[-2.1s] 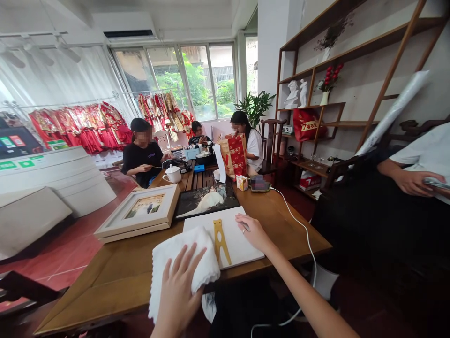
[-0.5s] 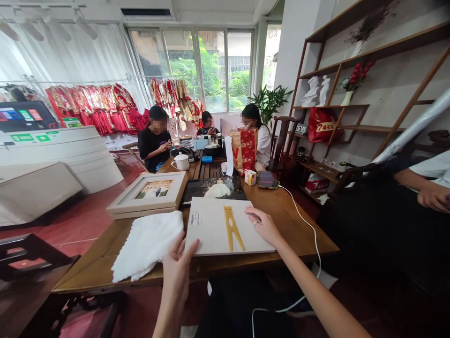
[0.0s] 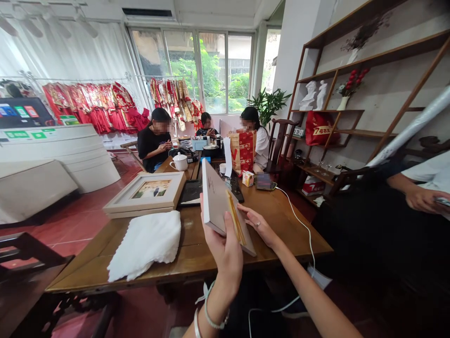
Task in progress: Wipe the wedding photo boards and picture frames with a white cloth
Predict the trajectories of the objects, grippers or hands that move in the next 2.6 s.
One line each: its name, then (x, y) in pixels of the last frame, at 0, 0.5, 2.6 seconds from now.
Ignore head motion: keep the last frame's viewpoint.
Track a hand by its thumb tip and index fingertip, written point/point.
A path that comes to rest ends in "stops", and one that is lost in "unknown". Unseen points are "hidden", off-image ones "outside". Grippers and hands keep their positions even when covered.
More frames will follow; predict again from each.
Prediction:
white wedding photo board: (226, 207) (259, 224) (287, 238)
dark wedding photo board: (197, 192) (197, 192) (212, 190)
left hand: (226, 213)/(202, 199) (280, 256)/(303, 248) (202, 186)/(203, 188)
right hand: (247, 212)/(236, 207) (307, 223)/(266, 209) (325, 244)/(313, 228)

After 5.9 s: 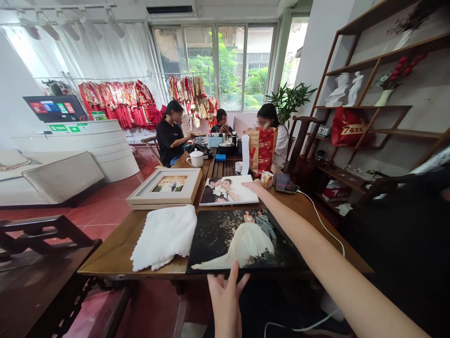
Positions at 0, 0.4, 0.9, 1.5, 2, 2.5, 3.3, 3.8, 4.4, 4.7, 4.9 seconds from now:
white cloth: (165, 236) (165, 236) (165, 236) (165, 236) (165, 236) (165, 236) (175, 226) (200, 226) (213, 213) (220, 226) (220, 251)
dark wedding photo board: (240, 240) (239, 236) (237, 236) (243, 230) (247, 227) (248, 229) (245, 228) (250, 226) stops
left hand: (238, 259)/(218, 253) (243, 262)/(214, 251) (243, 259)/(218, 251) (239, 252)/(224, 253) (229, 248)/(228, 255) (189, 258)/(184, 256) (182, 236)/(185, 230) (204, 245)/(215, 222) (215, 228)/(227, 207) (220, 253)/(238, 225) (218, 282)/(241, 242)
right hand: (241, 184)/(247, 183) (238, 183)/(245, 182) (239, 181)/(246, 182) (253, 193)/(254, 191) (289, 231)/(289, 225) (287, 230)/(289, 221) (273, 218)/(277, 210) (270, 214)/(274, 201) (264, 214)/(264, 205) stops

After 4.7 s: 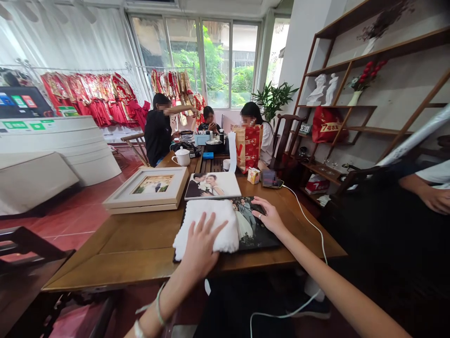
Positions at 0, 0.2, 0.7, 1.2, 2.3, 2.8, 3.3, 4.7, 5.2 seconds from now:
white cloth: (207, 226) (207, 251) (207, 204) (221, 248) (230, 249) (200, 208) (192, 250) (228, 202) (250, 240)
left hand: (207, 254)/(225, 224) (205, 283)/(228, 241) (217, 217)/(218, 205) (234, 278)/(241, 237) (245, 281)/(252, 239) (213, 224)/(219, 203) (195, 278)/(218, 240) (240, 216)/(243, 198) (270, 267)/(268, 228)
right hand: (252, 211)/(250, 203) (253, 211)/(250, 204) (249, 208)/(248, 202) (249, 208)/(245, 200) (250, 208)/(245, 201) (250, 208)/(245, 201) (250, 208)/(245, 201) (251, 206)/(245, 201) (255, 199)/(247, 197)

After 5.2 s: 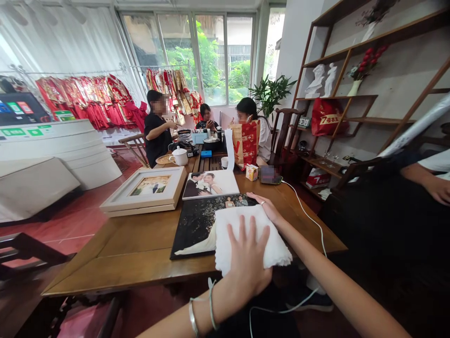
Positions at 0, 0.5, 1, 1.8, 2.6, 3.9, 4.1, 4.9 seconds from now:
white cloth: (249, 238) (229, 201) (235, 243) (234, 205) (203, 209) (199, 206) (198, 206) (198, 240)
left hand: (269, 264)/(267, 225) (244, 210)/(244, 193) (250, 276)/(259, 236) (249, 220)/(252, 201) (215, 222)/(221, 204) (212, 219)/(209, 195) (207, 219)/(209, 201) (211, 268)/(216, 234)
right hand: (253, 196)/(245, 194) (253, 210)/(244, 197) (250, 206)/(244, 198) stops

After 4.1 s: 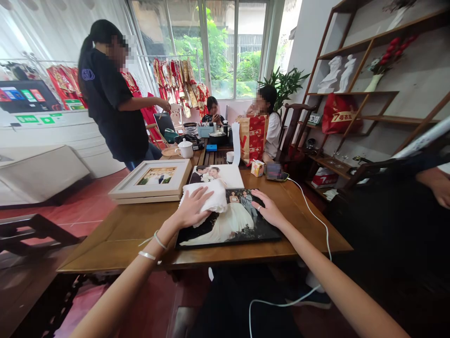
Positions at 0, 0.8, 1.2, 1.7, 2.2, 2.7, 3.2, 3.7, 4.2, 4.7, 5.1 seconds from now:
white cloth: (202, 198) (202, 230) (205, 208) (206, 208) (204, 220) (202, 204) (207, 215) (221, 208) (230, 206) (239, 204) (235, 245)
left hand: (211, 211)/(214, 194) (214, 257)/(220, 226) (212, 216)/(218, 203) (203, 224)/(221, 206) (207, 240)/(219, 215) (202, 216)/(215, 199) (207, 235)/(221, 209) (225, 225)/(236, 203) (237, 222)/(243, 200) (246, 220)/(254, 201) (238, 272)/(255, 236)

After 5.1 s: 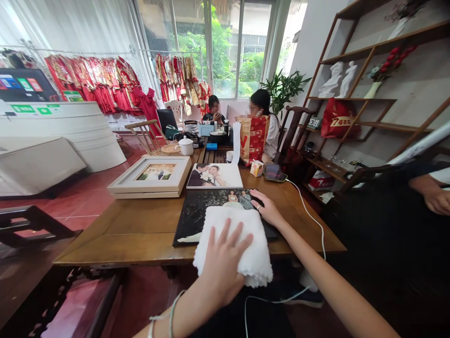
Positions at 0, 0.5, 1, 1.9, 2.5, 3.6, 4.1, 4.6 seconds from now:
white cloth: (233, 242) (204, 197) (194, 235) (200, 201) (214, 211) (201, 198) (201, 202) (196, 226)
left hand: (235, 269)/(253, 234) (205, 208)/(218, 193) (191, 259)/(214, 228) (203, 212)/(214, 196) (212, 233)/(230, 208) (204, 210)/(215, 193) (197, 219)/(216, 199) (191, 251)/(214, 219)

